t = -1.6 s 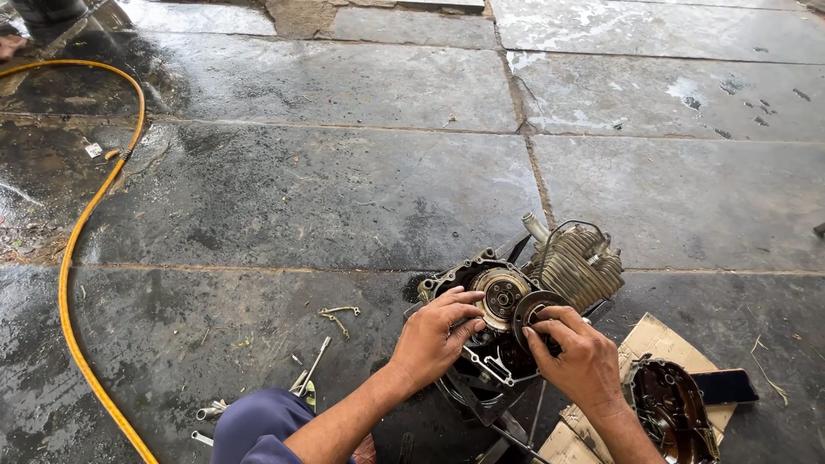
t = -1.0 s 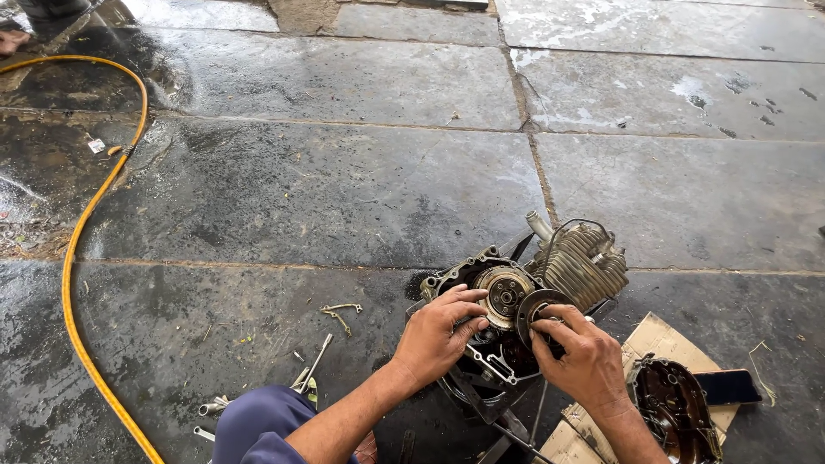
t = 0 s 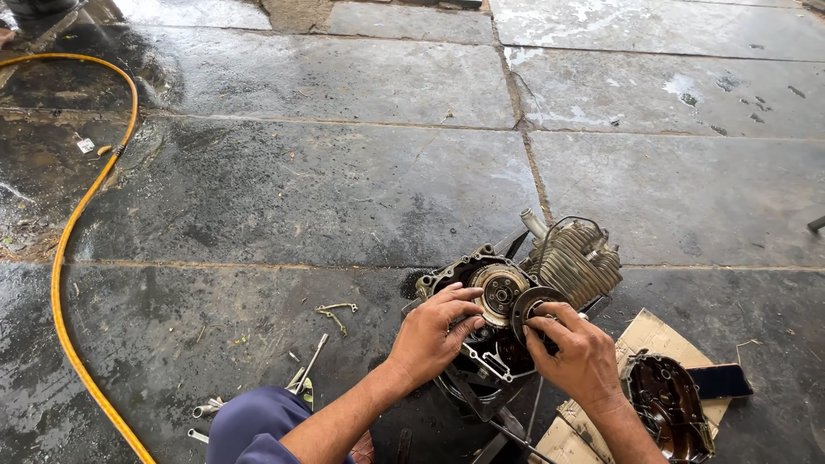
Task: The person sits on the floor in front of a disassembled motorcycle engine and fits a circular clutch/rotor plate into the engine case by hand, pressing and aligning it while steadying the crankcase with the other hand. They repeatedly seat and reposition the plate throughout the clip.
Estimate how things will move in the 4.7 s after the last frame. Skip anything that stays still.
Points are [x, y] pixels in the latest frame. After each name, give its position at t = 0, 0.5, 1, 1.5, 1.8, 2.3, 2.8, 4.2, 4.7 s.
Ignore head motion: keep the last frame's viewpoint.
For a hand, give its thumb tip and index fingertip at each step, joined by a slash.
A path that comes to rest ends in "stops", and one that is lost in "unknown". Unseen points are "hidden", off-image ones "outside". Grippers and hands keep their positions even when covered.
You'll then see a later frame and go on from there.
left hand: [481, 323]/[480, 314] [480, 322]/[479, 314] [479, 323]/[480, 313] [514, 374]/[511, 358] [513, 378]/[508, 368] [504, 355]/[504, 347] [483, 335]/[493, 333] [446, 303]/[467, 317] [452, 303]/[471, 316]
right hand: [529, 333]/[533, 323] [529, 331]/[535, 324] [528, 333]/[534, 326] [518, 369]/[524, 343] [511, 380]/[509, 359] [557, 339]/[556, 324] [564, 312]/[564, 301] [554, 299]/[567, 302] [550, 297]/[568, 300]

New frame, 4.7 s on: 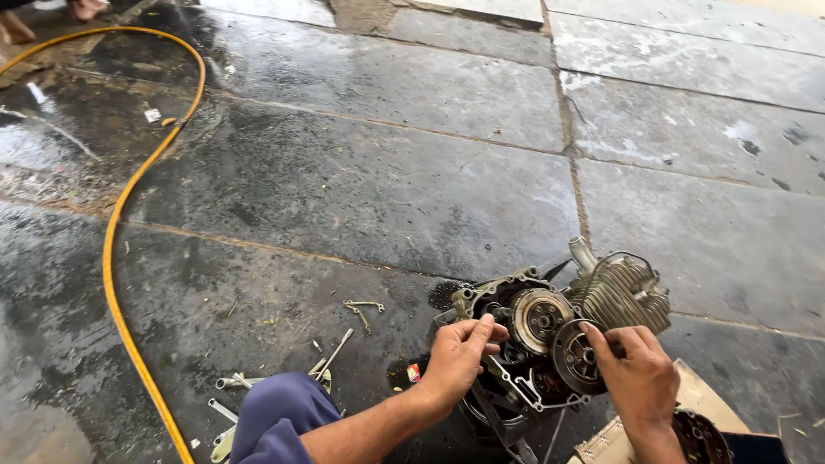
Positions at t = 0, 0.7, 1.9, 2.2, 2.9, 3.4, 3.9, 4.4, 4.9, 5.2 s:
left hand: [490, 319]/[505, 336] [488, 317]/[505, 336] [486, 318]/[502, 338] [495, 325]/[497, 319] [519, 344]/[504, 313] [523, 350]/[503, 308] [520, 356]/[502, 309] [522, 363]/[506, 315] stops

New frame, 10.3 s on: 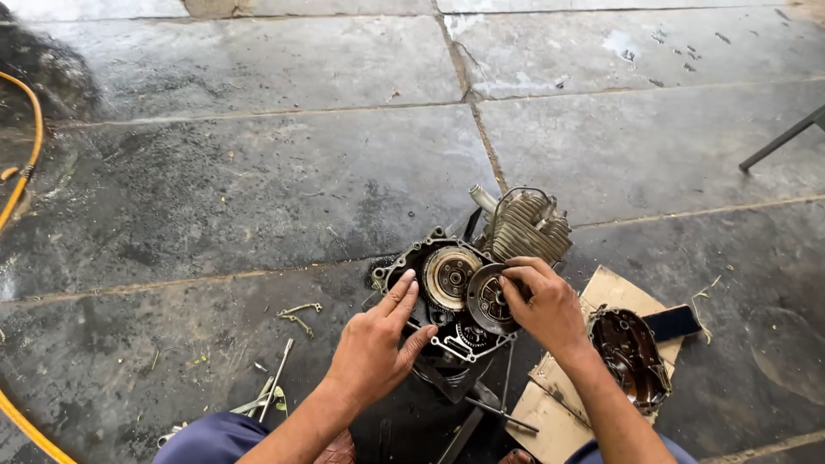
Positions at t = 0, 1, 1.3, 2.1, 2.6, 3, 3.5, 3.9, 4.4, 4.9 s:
right hand: [504, 279]/[506, 271] [479, 315]/[492, 304] [473, 330]/[485, 320] [511, 310]/[524, 300] [524, 307]/[517, 295] stops

